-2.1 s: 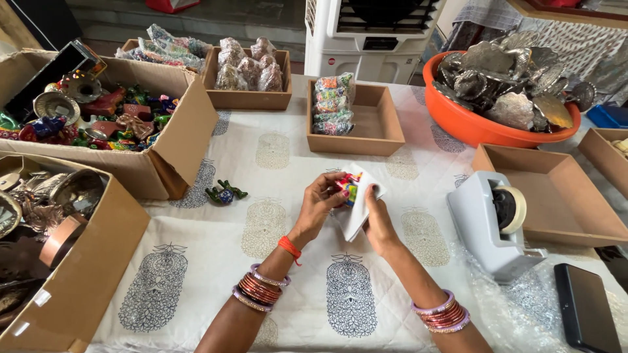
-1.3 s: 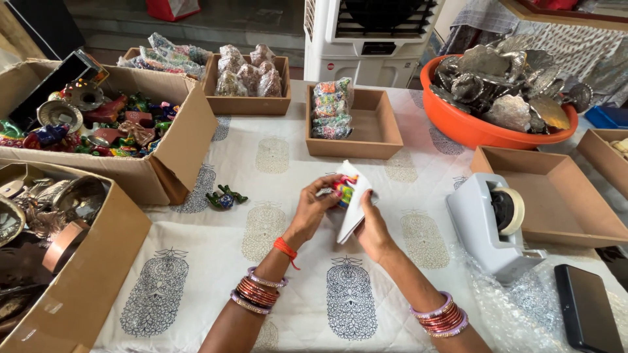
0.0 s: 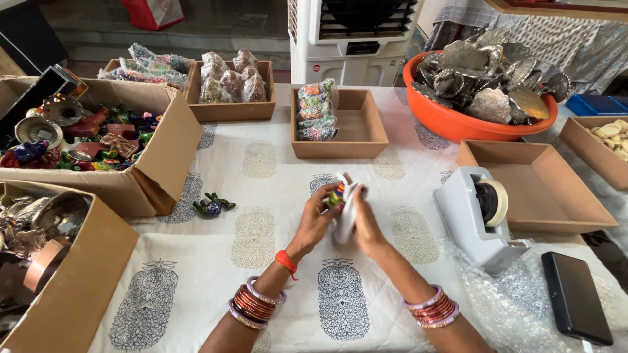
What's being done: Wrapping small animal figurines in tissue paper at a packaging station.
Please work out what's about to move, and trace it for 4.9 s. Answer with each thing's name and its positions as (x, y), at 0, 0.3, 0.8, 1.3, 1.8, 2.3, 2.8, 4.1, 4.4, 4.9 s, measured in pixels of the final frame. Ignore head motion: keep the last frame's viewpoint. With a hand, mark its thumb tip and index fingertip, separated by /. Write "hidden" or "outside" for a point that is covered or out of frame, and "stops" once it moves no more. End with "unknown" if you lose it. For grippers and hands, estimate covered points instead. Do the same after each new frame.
red painted elephant figurine: (337, 195) (342, 197) (309, 179) (323, 181) (354, 215) (342, 196) (333, 189) (313, 180) (329, 185) (325, 183)
white folded tissue: (346, 213) (349, 210) (333, 208) (366, 199) (368, 201) (359, 208) (349, 206) (340, 207) (347, 195) (343, 198)
left hand: (344, 210)/(344, 187) (342, 208)/(344, 183) (318, 191)/(312, 172) (324, 189)/(320, 172) (346, 211)/(357, 206) (343, 211)/(343, 192) (336, 202)/(332, 184) (316, 188)/(313, 177) (331, 197)/(326, 173) (329, 197)/(324, 179)
right hand: (364, 187)/(346, 177) (361, 188)/(346, 180) (348, 195)/(336, 214) (395, 179)/(376, 181) (357, 183)/(358, 194) (358, 182)/(349, 175) (349, 193)/(357, 165) (354, 189)/(348, 176) (351, 190)/(354, 170) (345, 194)/(352, 168)

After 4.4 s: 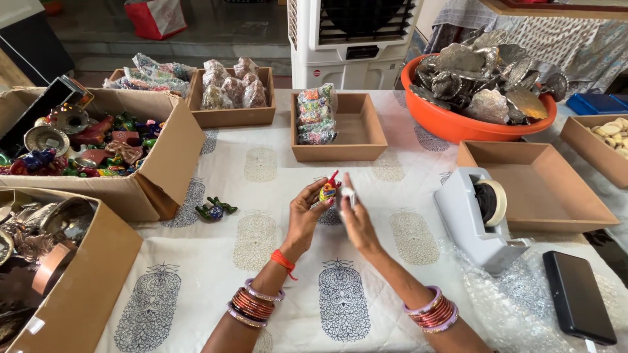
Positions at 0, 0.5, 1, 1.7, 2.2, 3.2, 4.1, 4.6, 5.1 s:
red painted elephant figurine: (329, 189) (324, 187) (333, 192) (332, 190) (306, 183) (329, 183) (326, 185) stops
white folded tissue: (346, 199) (343, 202) (347, 204) (345, 206) (327, 199) (343, 213) (341, 215) (345, 215) (334, 199)
left hand: (331, 201)/(325, 178) (328, 201)/(323, 184) (336, 205)/(333, 191) (329, 199)/(326, 187) (310, 191)/(307, 183) (316, 187)/(326, 187) (313, 189)/(326, 187) (314, 190)/(328, 186) (324, 192)/(323, 175)
right hand: (350, 193)/(353, 173) (344, 198)/(350, 172) (344, 196)/(353, 170) (340, 200)/(350, 172) (321, 212)/(330, 183) (357, 191)/(335, 191) (354, 192)/(333, 192) (355, 194)/(341, 181) (335, 208)/(338, 180)

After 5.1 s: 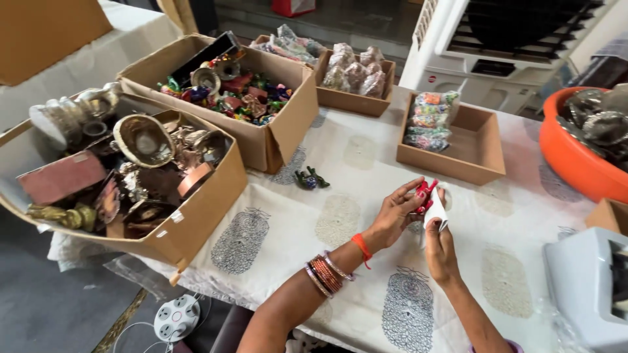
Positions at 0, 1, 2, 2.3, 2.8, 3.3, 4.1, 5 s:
red painted elephant figurine: (423, 197) (420, 193) (426, 195) (429, 200) (434, 200) (417, 205) (416, 207) (421, 224)
white folded tissue: (435, 210) (421, 228) (438, 233) (437, 237) (455, 222) (447, 223) (430, 195) (429, 206)
left hand: (420, 199)/(424, 182) (417, 195)/(421, 180) (421, 205)/(425, 189) (424, 208)/(426, 190) (426, 214)/(432, 192) (418, 196)/(414, 195) (421, 205)/(427, 203) (423, 211)/(430, 213)
right hand: (435, 218)/(443, 192) (442, 238)/(432, 243) (459, 208)/(437, 208) (451, 209)/(428, 209) (444, 208)/(445, 203) (451, 208)/(439, 201) (433, 216)/(434, 192) (438, 216)/(439, 197)

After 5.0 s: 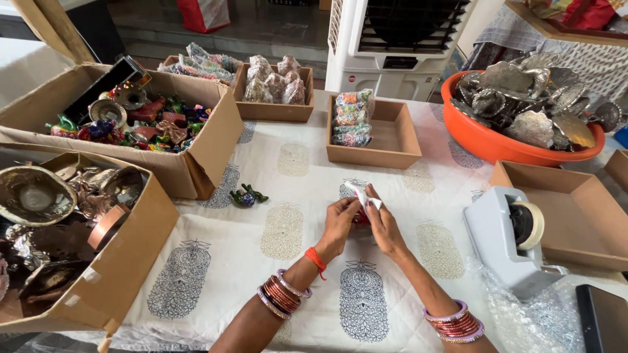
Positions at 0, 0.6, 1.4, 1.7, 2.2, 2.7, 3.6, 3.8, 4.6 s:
red painted elephant figurine: (360, 215) (349, 211) (353, 211) (344, 201) (363, 203) (349, 201) (365, 206) (364, 202) (357, 197)
white folded tissue: (362, 196) (358, 199) (362, 197) (356, 199) (383, 203) (362, 200) (382, 203) (380, 206) (373, 209)
left hand: (359, 202)/(365, 202) (352, 199)/(357, 197) (349, 198)/(360, 203) (343, 190)/(353, 195) (349, 190)/(359, 196) (345, 191)/(355, 193) (357, 197)/(364, 200) (356, 195)/(359, 198) (351, 193)/(351, 192)
right hand: (371, 203)/(369, 186) (364, 209)/(366, 189) (361, 208)/(363, 185) (358, 213)/(364, 191) (389, 194)/(381, 189) (363, 210)/(364, 189) (384, 192)/(383, 175) (384, 193)/(377, 182) (376, 201)/(364, 213)

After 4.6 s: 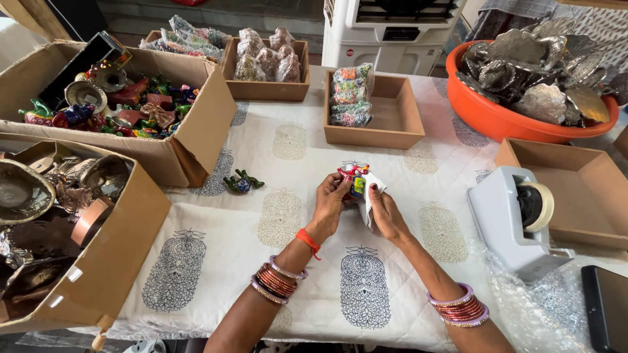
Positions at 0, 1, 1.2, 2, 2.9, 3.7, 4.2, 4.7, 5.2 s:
red painted elephant figurine: (354, 181) (358, 181) (362, 183) (362, 177) (366, 180) (370, 176) (372, 177) (374, 177) (378, 181)
left hand: (348, 178)/(348, 176) (355, 182)/(359, 167) (352, 181)/(359, 169) (357, 183)/(355, 160) (356, 189)/(364, 158) (356, 185)/(363, 162) (367, 187)/(370, 165) (356, 189)/(368, 165) (359, 193)/(374, 168)
right hand: (374, 186)/(362, 198) (374, 196)/(361, 187) (373, 192)/(360, 186) (380, 190)/(363, 187) (385, 190)/(365, 186) (380, 185)/(364, 201) (382, 188)/(363, 199) (392, 184)/(366, 177) (396, 181)/(369, 176)

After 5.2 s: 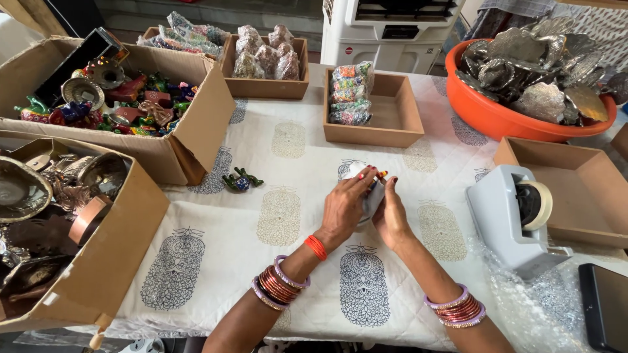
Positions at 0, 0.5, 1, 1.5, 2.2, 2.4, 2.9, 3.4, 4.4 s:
red painted elephant figurine: (377, 179) (363, 178) (358, 176) (361, 180) (348, 184) (341, 179) stops
white folded tissue: (369, 195) (365, 202) (360, 198) (357, 200) (354, 205) (362, 205) (354, 178) (361, 182) (352, 186)
left hand: (357, 191)/(373, 166) (359, 186)/(359, 161) (353, 181)/(352, 158) (354, 181)/(356, 162) (345, 177)/(349, 166) (333, 173)/(336, 160) (341, 188)/(332, 150) (348, 197)/(335, 158) (345, 201)/(351, 169)
right hand: (394, 180)/(368, 174) (373, 187)/(368, 171) (373, 188)/(366, 172) (374, 187)/(365, 173) (367, 196)/(362, 187) (373, 189)/(365, 185) (354, 200)/(352, 176) (376, 207)/(361, 175) (369, 211)/(351, 178)

